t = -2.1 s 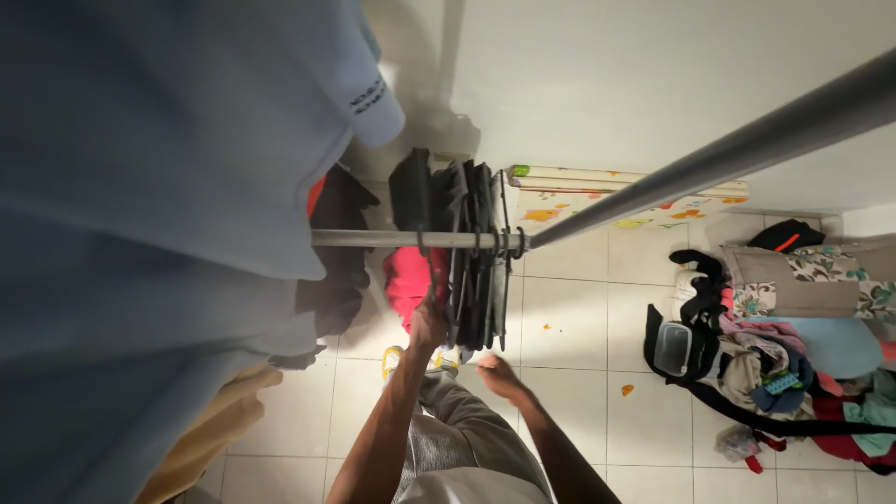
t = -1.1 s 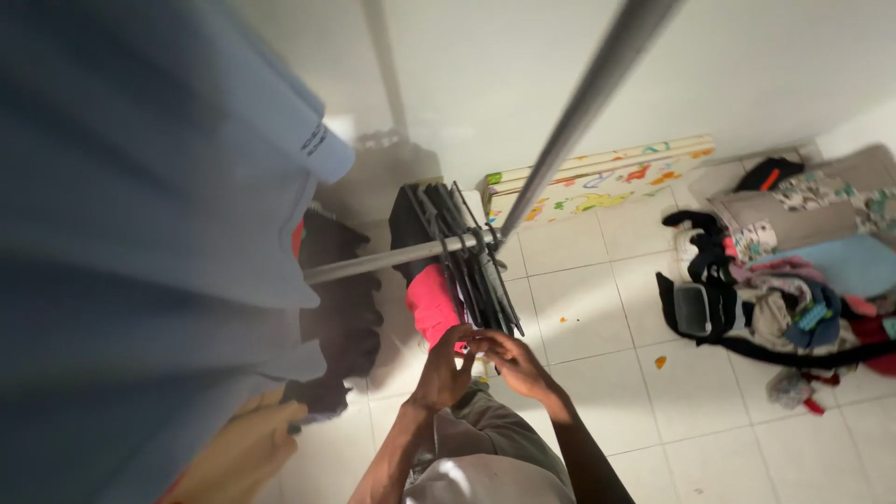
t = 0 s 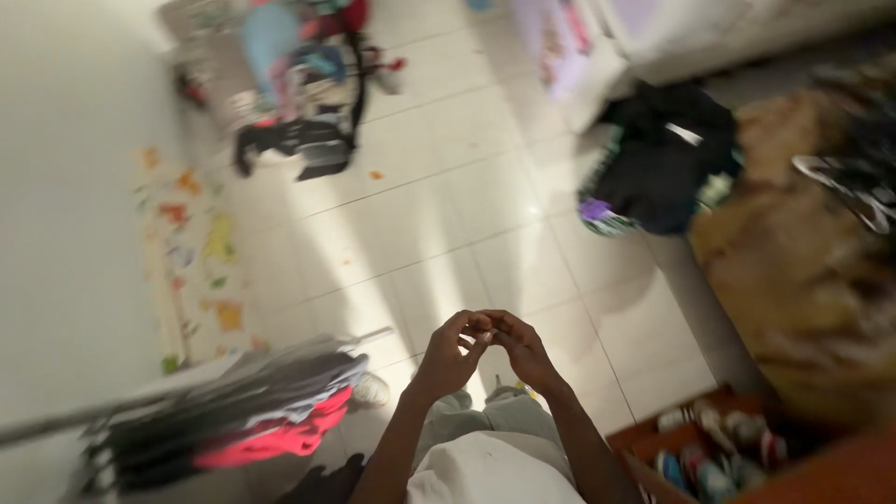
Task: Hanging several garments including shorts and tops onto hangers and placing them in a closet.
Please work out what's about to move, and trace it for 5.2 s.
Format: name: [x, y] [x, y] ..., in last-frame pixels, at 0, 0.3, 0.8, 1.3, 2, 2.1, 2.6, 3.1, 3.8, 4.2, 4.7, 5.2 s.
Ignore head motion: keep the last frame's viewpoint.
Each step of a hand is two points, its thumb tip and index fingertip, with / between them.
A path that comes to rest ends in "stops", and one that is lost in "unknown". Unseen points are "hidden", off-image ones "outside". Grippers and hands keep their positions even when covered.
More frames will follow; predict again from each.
black shorts with white tag: [669, 151] [669, 151] [669, 151] [669, 151] [689, 147] [719, 145] [756, 174] [817, 190] outside [889, 318] outside outside
left hand: [489, 335]/[489, 325] [588, 352]/[589, 339] [699, 344]/[695, 333] [744, 218]/[741, 213] [739, 162]/[731, 160] [800, 148]/[795, 146] outside/[872, 192] [868, 84]/[854, 84] outside outside outside outside
right hand: [493, 331]/[480, 315] [579, 344]/[566, 328] [678, 340]/[668, 322] [736, 235]/[724, 225] [831, 176]/[801, 177] [854, 167]/[816, 171] [840, 168]/[827, 161] outside outside outside outside outside

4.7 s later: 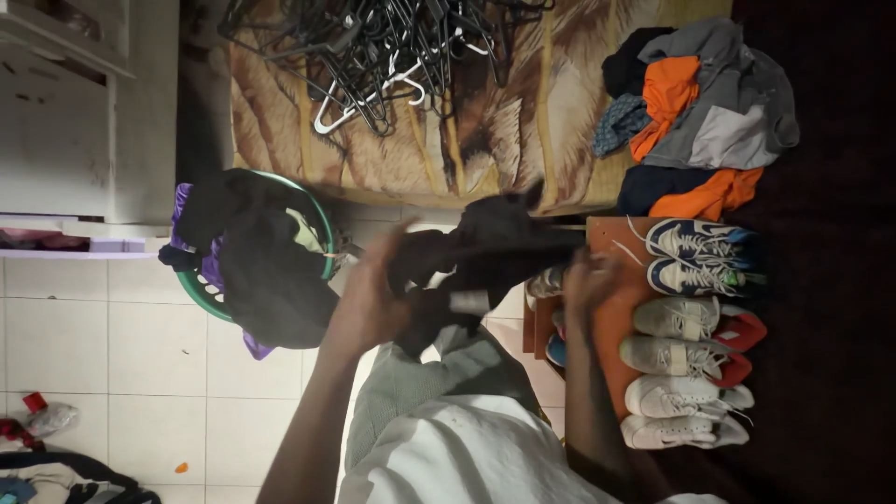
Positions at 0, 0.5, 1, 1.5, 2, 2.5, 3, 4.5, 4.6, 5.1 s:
black shorts with white tag: [479, 263] [384, 210] [397, 173] [446, 125] [444, 153] [429, 105] [432, 91] [466, 181] [478, 166] [424, 86]
black plastic hanger: hidden hidden hidden hidden hidden [339, 84] [332, 64] [436, 118] [486, 84] [508, 53]
left hand: [434, 298]/[427, 231] [425, 240]/[439, 204] [203, 141]/[187, 113] [308, 179]/[324, 172] [367, 154]/[369, 150] [368, 93]/[340, 69] [363, 90]/[365, 89] [401, 172]/[401, 150] [364, 162]/[371, 141] [231, 41]/[228, 19]
right hand: [586, 249]/[592, 258] [423, 242]/[425, 199] [566, 146]/[578, 127] [601, 155]/[594, 142] [519, 155]/[521, 136] [507, 94]/[508, 90] [520, 67]/[527, 51] [461, 125]/[460, 90] [512, 99]/[519, 66] [561, 71]/[580, 64]

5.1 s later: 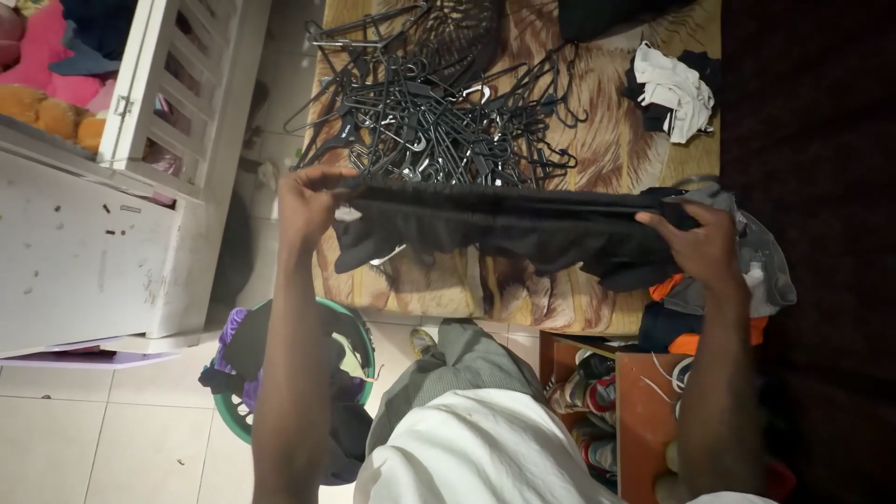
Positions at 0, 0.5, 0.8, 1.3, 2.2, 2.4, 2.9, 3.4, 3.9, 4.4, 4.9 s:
black shorts with white tag: [518, 228] [517, 210] [497, 227] [511, 237] [498, 248] [491, 249] [491, 244] [480, 258] [501, 260] [490, 246] [488, 227]
black plastic hanger: [588, 200] [607, 175] [587, 185] [558, 200] [523, 219] [526, 218] [539, 215] [515, 242] [526, 242] [491, 216] [482, 203]
left hand: [356, 191]/[357, 175] [382, 188]/[375, 181] [368, 160]/[365, 174] [497, 269]/[503, 240] [411, 222]/[432, 196] [424, 223]/[436, 202] [408, 203]/[394, 194] [458, 205]/[463, 190] [482, 241]/[492, 231] [424, 230]/[430, 215] [382, 223]/[407, 189]
right hand: [641, 220]/[656, 214] [621, 195]/[636, 202] [612, 199]/[620, 215] [575, 210]/[566, 218] [591, 277]/[589, 226] [541, 270]/[540, 215] [547, 225]/[535, 205] [524, 250]/[506, 227] [514, 237]/[503, 240] [556, 245]/[557, 205] [623, 229]/[625, 218]

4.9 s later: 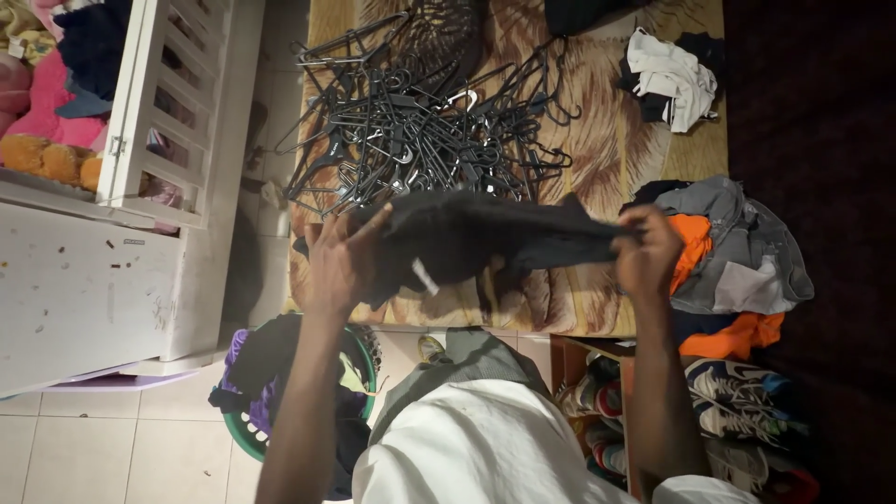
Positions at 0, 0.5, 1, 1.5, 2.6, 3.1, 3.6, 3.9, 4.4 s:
black shorts with white tag: [476, 241] [500, 245] [491, 258] [482, 260] [457, 296] [391, 359] outside outside outside
black plastic hanger: [469, 217] [479, 221] [463, 248] [440, 226] [482, 287] [430, 360] outside outside outside
left hand: [369, 241]/[391, 207] [381, 238]/[405, 211] [366, 247]/[386, 213] [363, 230]/[376, 198] [400, 328]/[399, 308] [379, 444]/[366, 422] outside outside outside
right hand: [614, 236]/[615, 226] [658, 234]/[653, 217] [650, 241]/[653, 230] [568, 380]/[527, 321] [513, 288]/[507, 259] [454, 303]/[435, 305] outside outside outside

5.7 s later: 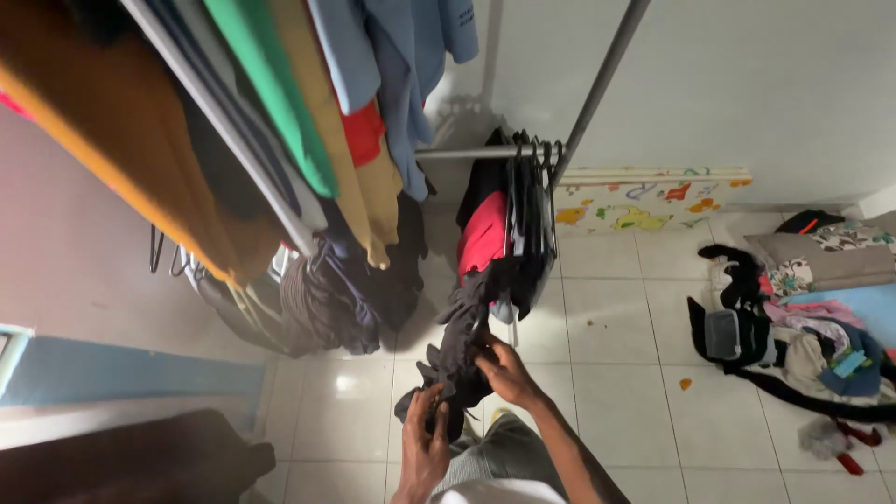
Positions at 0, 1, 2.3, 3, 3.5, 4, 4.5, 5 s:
black shorts with white tag: [459, 347] [455, 260] [464, 277] [472, 278] [475, 323] [475, 323] [475, 323] hidden
black plastic hanger: [473, 336] [469, 224] [480, 237] [497, 242] [506, 271] [506, 271] hidden hidden
left hand: [447, 405]/[446, 388] [466, 271]/[459, 259] [512, 318]/[515, 308] [513, 334]/[504, 302] [507, 331]/[497, 309] [563, 408]/[564, 381] outside outside
right hand: [473, 353]/[467, 332] [478, 280]/[476, 256] [489, 290]/[481, 286] [484, 308]/[486, 282] [507, 305]/[497, 293] [573, 381]/[564, 367] outside outside

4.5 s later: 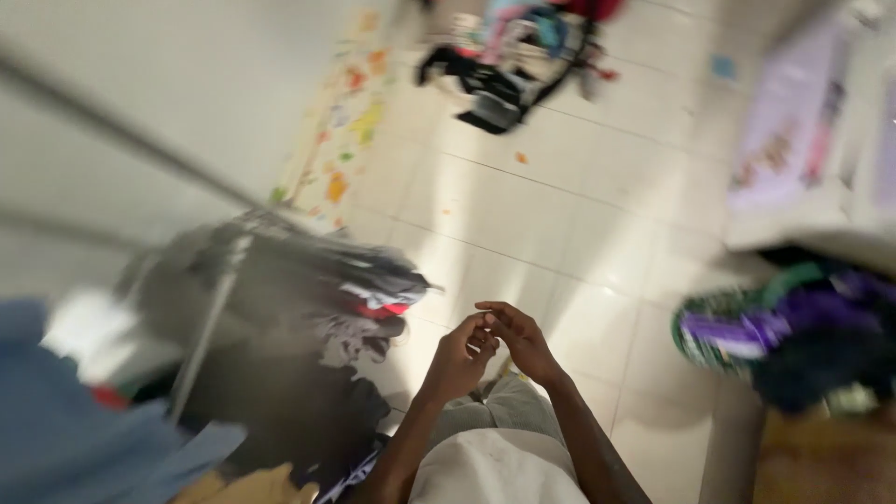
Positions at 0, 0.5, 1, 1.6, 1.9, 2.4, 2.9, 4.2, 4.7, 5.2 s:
dark garment with neon orange lining: [819, 371] [819, 371] [819, 371] [819, 371] [843, 367] [876, 403] outside outside outside outside
left hand: [492, 343]/[494, 324] [638, 383]/[638, 375] outside/[777, 496] outside [876, 394]/[861, 362] outside outside outside outside outside
right hand: [491, 318]/[477, 307] [638, 382]/[625, 365] [785, 498]/[768, 473] outside outside outside outside outside outside outside

